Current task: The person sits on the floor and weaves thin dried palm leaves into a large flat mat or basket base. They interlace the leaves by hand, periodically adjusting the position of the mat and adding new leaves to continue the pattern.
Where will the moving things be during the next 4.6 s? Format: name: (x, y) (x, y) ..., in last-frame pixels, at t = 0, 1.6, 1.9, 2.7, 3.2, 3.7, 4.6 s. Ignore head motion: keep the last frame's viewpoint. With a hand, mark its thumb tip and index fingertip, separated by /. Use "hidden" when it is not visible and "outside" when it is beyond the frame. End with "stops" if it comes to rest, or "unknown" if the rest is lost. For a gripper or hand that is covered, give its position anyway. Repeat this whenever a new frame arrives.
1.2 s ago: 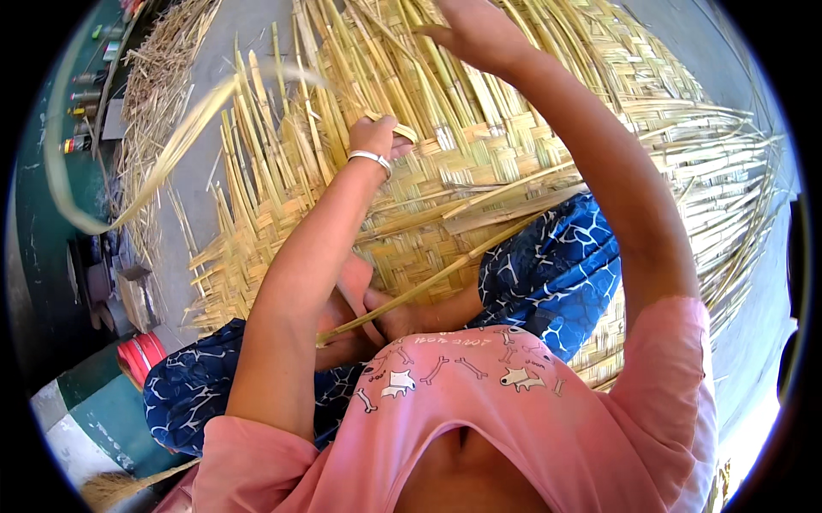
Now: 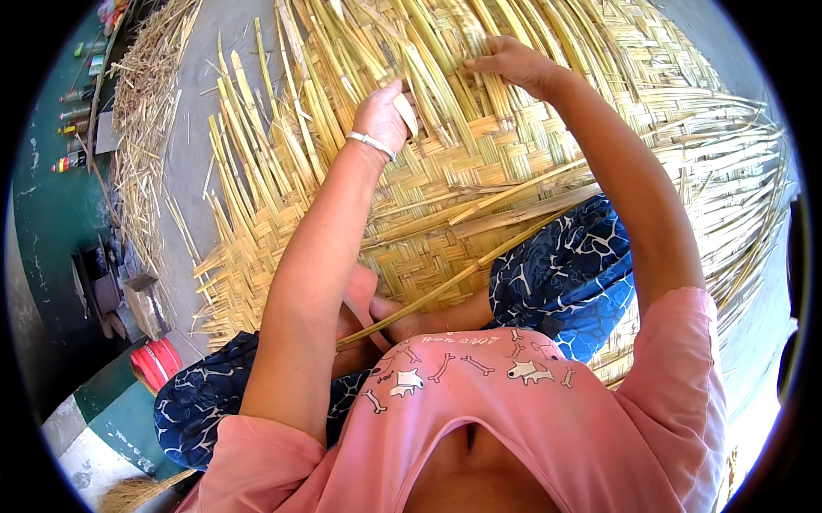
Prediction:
long flat dried leaf strip: (406, 115) (537, 82) (536, 88) (565, 64) (512, 97) (512, 95) (527, 88)
left hand: (397, 78)/(407, 78) (459, 115)/(422, 95) (456, 109)/(424, 71) (533, 97)/(514, 90) (510, 61)/(498, 86) (507, 56)/(502, 86) (518, 94)/(517, 87)
right hand: (463, 63)/(472, 56) (518, 90)/(521, 90) (592, 40)/(574, 38) unknown

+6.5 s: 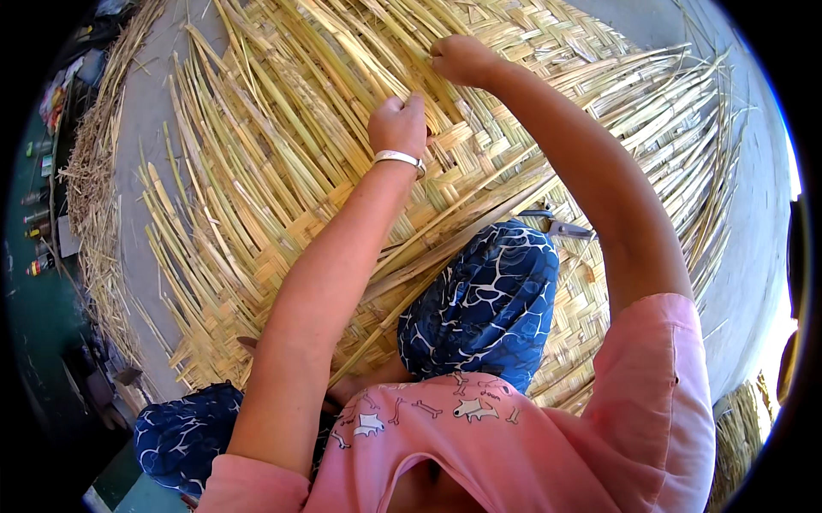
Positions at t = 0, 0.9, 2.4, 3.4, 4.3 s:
long flat dried leaf strip: (424, 113) (447, 109) (468, 58) (470, 64) (486, 68)
left hand: (416, 94)/(420, 115) (445, 115)/(437, 106) (476, 77)/(464, 90) (467, 68)/(453, 88) (475, 77)/(470, 70)

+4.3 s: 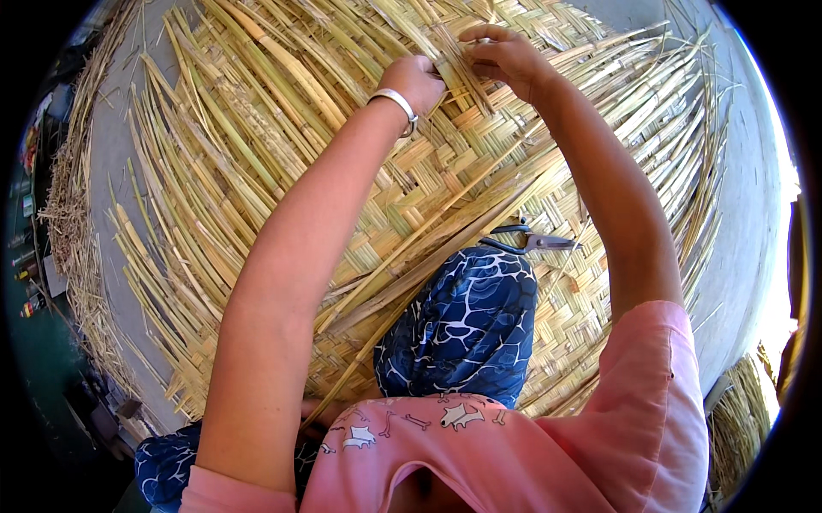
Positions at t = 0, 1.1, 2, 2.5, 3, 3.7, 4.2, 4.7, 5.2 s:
long flat dried leaf strip: (447, 71) (502, 66) (497, 79) hidden hidden hidden hidden hidden hidden
long flat dried leaf strip: hidden (496, 190) (496, 190) (461, 212) (569, 174) (77, 400) (204, 274) (109, 259) (285, 176)
left hand: (437, 81)/(432, 72) (460, 144)/(457, 122) (365, 281)/(361, 264) (352, 285)/(342, 275) (311, 330)/(309, 333) unknown
right hand: (465, 46)/(461, 40) (499, 68)/(495, 57) (669, 183)/(674, 153) (517, 210)/(507, 195) (655, 165)/(635, 143) outside/(263, 511) unknown

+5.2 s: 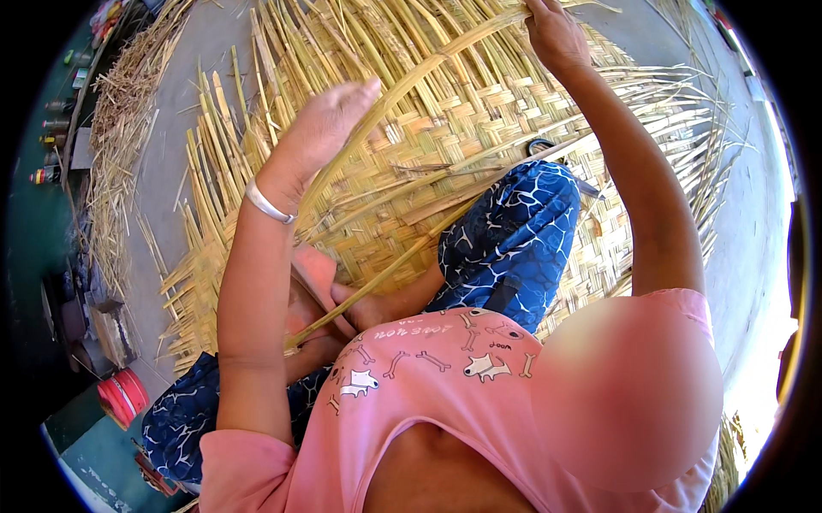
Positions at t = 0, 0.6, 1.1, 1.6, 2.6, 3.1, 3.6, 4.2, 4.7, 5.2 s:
long flat dried leaf strip: (405, 85) (411, 106) (371, 66) (388, 91) (392, 95) (379, 102) (392, 98) (379, 97) (468, 81) (419, 97)
left hand: (381, 94)/(374, 96) (429, 128)/(425, 123) (382, 68)/(383, 74) (393, 63)/(395, 67) (402, 64)/(408, 64) (373, 70)/(387, 70) (425, 75)/(428, 76) (374, 107)/(369, 116) (368, 122)/(364, 132) (373, 114)/(363, 128)
right hand: (532, 16)/outside outside (458, 55)/(458, 54) (459, 57)/(470, 51) (428, 54)/(436, 43) (430, 44)/(429, 50) (414, 18)/(405, 27) (520, 42)/(518, 44) (520, 64)/(516, 63) (507, 60)/(512, 61)

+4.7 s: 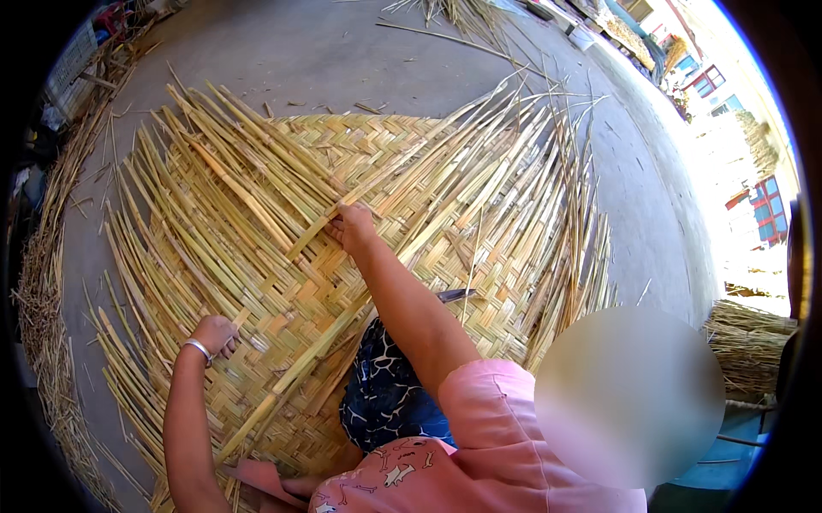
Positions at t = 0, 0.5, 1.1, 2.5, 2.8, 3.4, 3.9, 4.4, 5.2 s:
long flat dried leaf strip: (298, 246) (264, 285) (280, 283) (264, 311) stops
left hand: (234, 328)/(235, 338) (235, 317)/(233, 332) (261, 304)/(263, 301) (297, 242)/(294, 256) stops
right hand: (339, 200)/(336, 200) (324, 204)/(331, 201) (368, 189)/(362, 192) (306, 200)/(309, 185) (308, 196)/(309, 193) (305, 194)/(316, 193) (307, 196)/(313, 185) (297, 194)/(289, 189) (300, 215)/(305, 214)

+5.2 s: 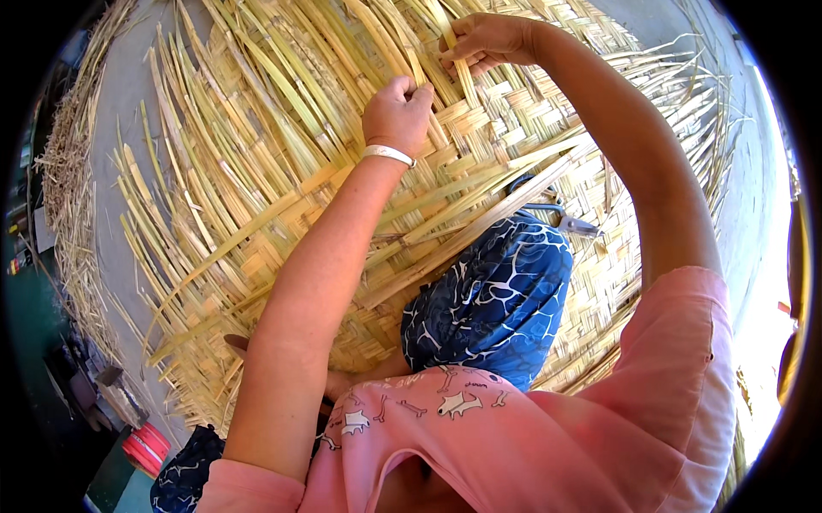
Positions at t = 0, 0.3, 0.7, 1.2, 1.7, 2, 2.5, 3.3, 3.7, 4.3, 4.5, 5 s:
long flat dried leaf strip: (353, 162) (353, 164) (349, 162) (356, 161) (431, 110) (496, 77) (419, 117) (413, 126) (408, 121) (488, 93) (494, 84) (487, 97)
left hand: (429, 89)/(419, 104) (426, 90)/(418, 101) (418, 86)/(406, 84) (433, 101)/(423, 86) (430, 108)/(431, 107) (499, 85)/(486, 67) (498, 60)/(482, 68) (479, 58)/(468, 68) (479, 56)/(467, 60) (482, 76)/(480, 75) (479, 74)/(473, 69) (488, 106)/(480, 83)
right hand: (443, 54)/(445, 56) (426, 57)/(434, 54) (413, 51)/(429, 48) outside/(474, 1) (589, 43)/(584, 43) (608, 36)/(596, 39) outside/(464, 5) (457, 29)/(464, 27) (480, 17)/(475, 23) (590, 15)/(572, 12) (590, 32)/(582, 30) (551, 44)/(556, 47)

